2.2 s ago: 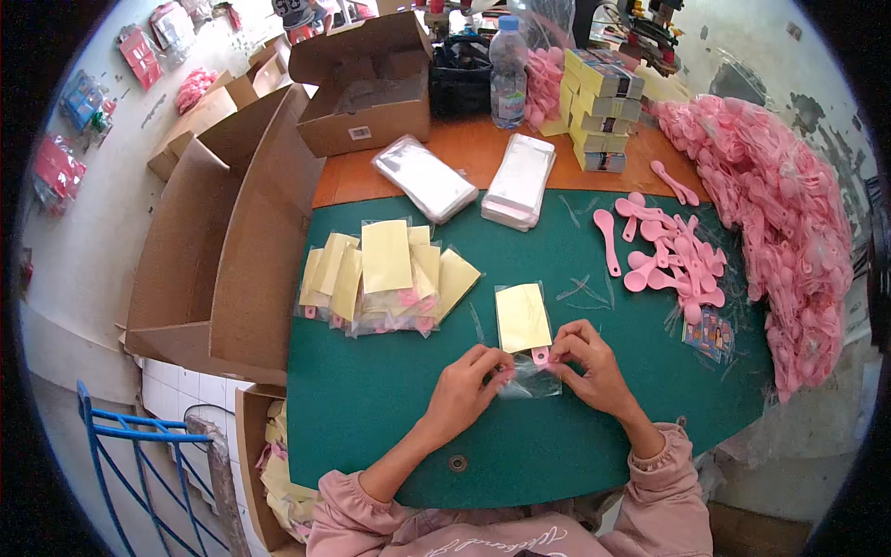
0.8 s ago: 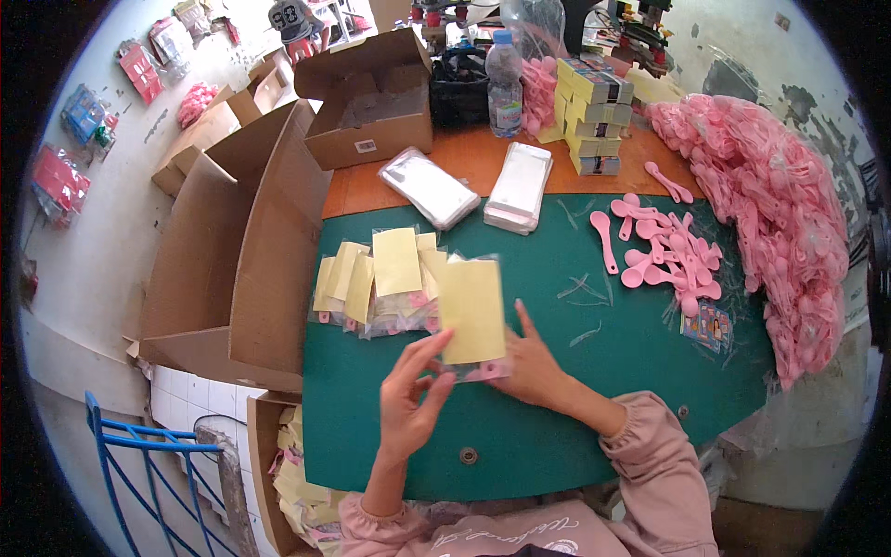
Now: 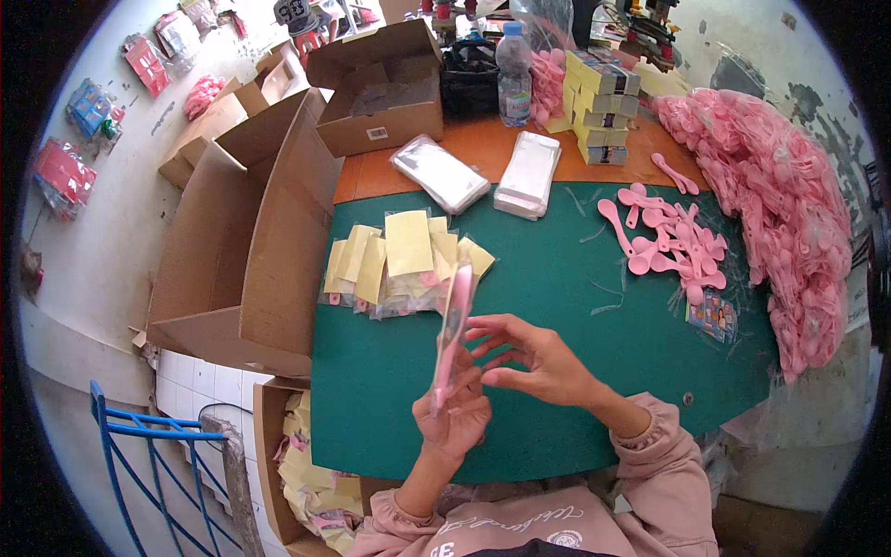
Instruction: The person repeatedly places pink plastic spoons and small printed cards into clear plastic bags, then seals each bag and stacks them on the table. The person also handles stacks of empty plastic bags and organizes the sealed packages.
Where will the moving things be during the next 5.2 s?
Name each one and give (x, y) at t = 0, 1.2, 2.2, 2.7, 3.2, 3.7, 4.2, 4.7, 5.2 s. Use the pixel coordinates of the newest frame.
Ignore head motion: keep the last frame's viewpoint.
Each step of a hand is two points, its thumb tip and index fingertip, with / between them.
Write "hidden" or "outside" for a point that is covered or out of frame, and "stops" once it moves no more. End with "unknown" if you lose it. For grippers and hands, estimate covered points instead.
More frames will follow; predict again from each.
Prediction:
bunch of yellow spoon packages: (401, 266) (393, 262) (389, 375) (261, 461) (294, 443) stops
pair of pink plastic spoons: (674, 173) (674, 173) (674, 173) (674, 173) (674, 173) (663, 168) (640, 190) hidden hidden
pink plastic spoon: (615, 224) (615, 224) (615, 224) (615, 224) (615, 224) (615, 224) (615, 224) (588, 234) (595, 223)
left hand: (430, 390)/(445, 336) (351, 257)/(332, 250) (377, 393)/(383, 355) (252, 483)/(255, 462) (270, 456)/(262, 470) (384, 293)/(361, 273) (413, 294)/(397, 271) (443, 305)/(419, 275) (461, 335)/(430, 294)
right hand: (484, 372)/(476, 328) (423, 242)/(474, 218) (394, 387)/(412, 303) (252, 461)/(241, 386) (473, 451)/(442, 425) (661, 175)/(656, 168) (648, 209)/(638, 197) (610, 281)/(600, 261) (622, 283)/(618, 265)

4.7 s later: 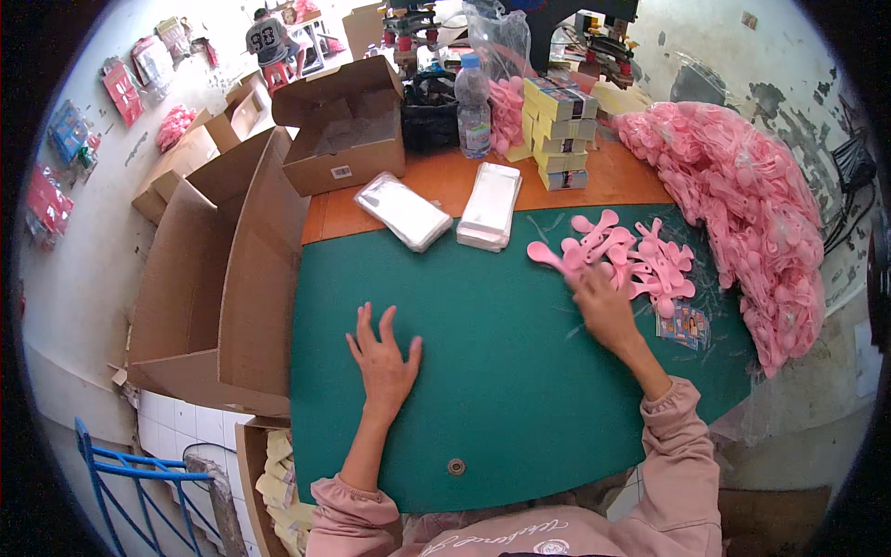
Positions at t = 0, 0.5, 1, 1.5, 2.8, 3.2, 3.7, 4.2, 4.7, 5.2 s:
batch of clear plastic bags: hidden hidden hidden hidden (493, 203) (491, 203) (454, 364) (503, 432) (490, 435) (490, 435)
left hand: (413, 341)/(387, 312) (433, 369)/(400, 331) (430, 373)/(399, 334) (434, 369)/(405, 331) (442, 368)/(411, 330) (444, 366)/(412, 328) (385, 360)/(364, 329) (475, 439)/(482, 398) (377, 335)/(383, 310) (383, 337)/(389, 321)
right hand: (576, 304)/(565, 285) (589, 304)/(584, 288) (597, 297)/(591, 288) (655, 239)/(648, 227) (501, 215)/(500, 206) (493, 226)/(494, 222) (517, 380)/(504, 370) (563, 433)/(544, 428) (507, 247)/(501, 231) (491, 230)/(497, 222)

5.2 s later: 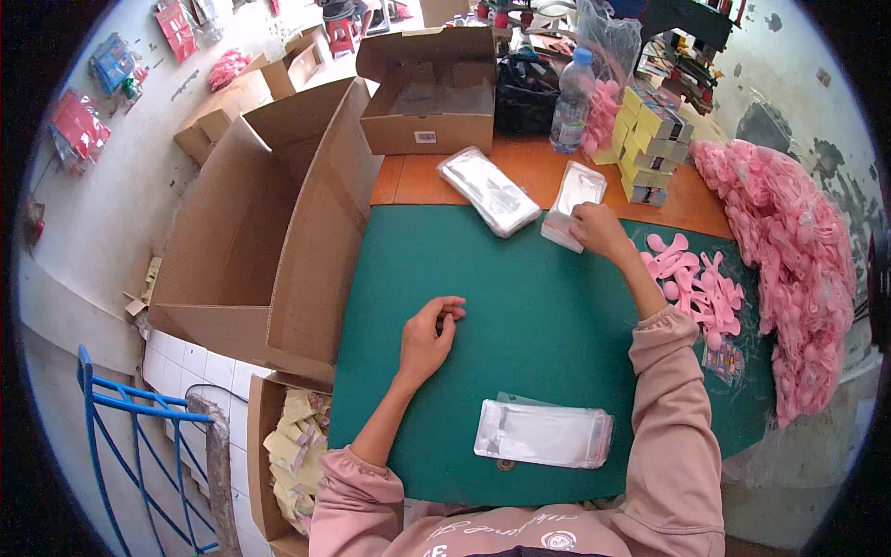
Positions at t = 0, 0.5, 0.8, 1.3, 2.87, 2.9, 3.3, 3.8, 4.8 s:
thin batch of clear plastic bags: (575, 203) (575, 203) (574, 203) (574, 204) (566, 339) (565, 347) (541, 419) (541, 430) (546, 433)
left hand: (448, 317)/(457, 301) (449, 319)/(459, 304) (461, 313)/(467, 303) (545, 250)/(551, 217) (546, 318)/(552, 319) (544, 325)/(550, 328) (501, 402)/(506, 381) (548, 438)/(583, 426) (510, 458)/(545, 393)
right hand: (570, 228)/(575, 221) (572, 217)/(578, 218) (575, 218)/(579, 217) (569, 224)/(583, 223) (603, 345)/(587, 305) (604, 357)/(587, 327) (587, 426)/(583, 412) (581, 434)/(578, 418) (611, 439)/(619, 415)

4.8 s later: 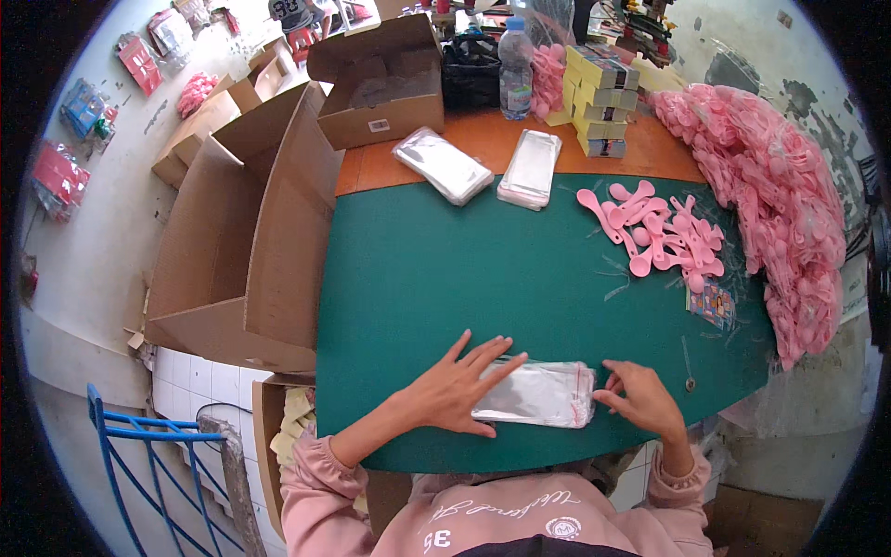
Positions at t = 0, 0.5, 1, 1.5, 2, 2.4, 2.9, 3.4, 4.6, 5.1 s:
batch of clear plastic bags: hidden hidden (532, 167) (532, 165) (531, 167) (532, 166) (531, 167) (532, 168) (534, 380) (519, 384)
left hand: (496, 424)/(521, 352) (514, 425)/(547, 362) (475, 309)/(476, 289) (479, 311)/(482, 294) (481, 312)/(483, 296) (482, 310)/(483, 297) (483, 311)/(484, 296) (484, 310)/(485, 296) (506, 412)/(530, 331) (504, 423)/(523, 345)
right hand: (599, 395)/(606, 370) (598, 359)/(602, 328) (543, 206)/(536, 191) (517, 196)/(526, 183) (524, 181)/(522, 170) (525, 182)/(502, 177) (523, 181)/(519, 180) (530, 184)/(528, 166) (592, 412)/(580, 406) (548, 423)/(551, 353)

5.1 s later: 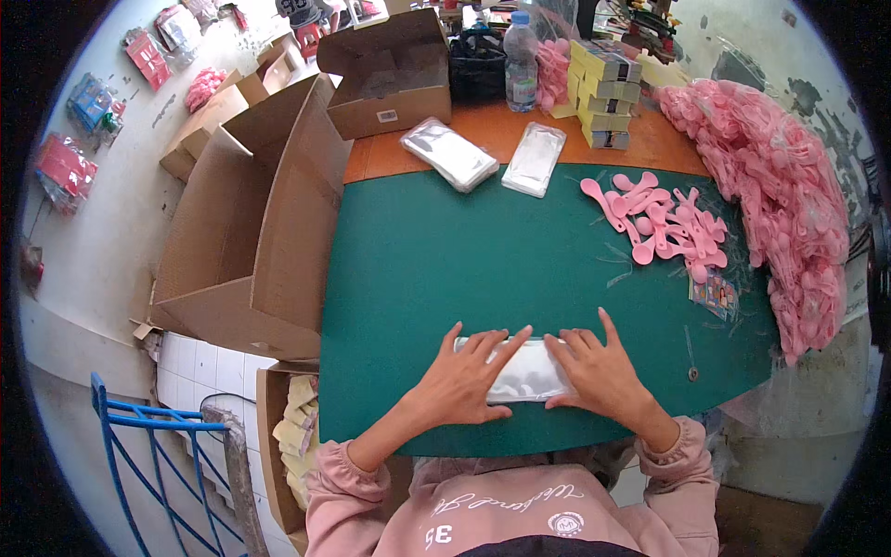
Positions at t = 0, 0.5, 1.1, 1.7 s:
left hand: (506, 408)/(525, 328) (502, 407)/(524, 328) (502, 388)/(505, 315) (475, 309)/(470, 273)
right hand: (551, 408)/(553, 338) (553, 413)/(539, 341) (546, 274)/(533, 233) (548, 187)/(547, 181)

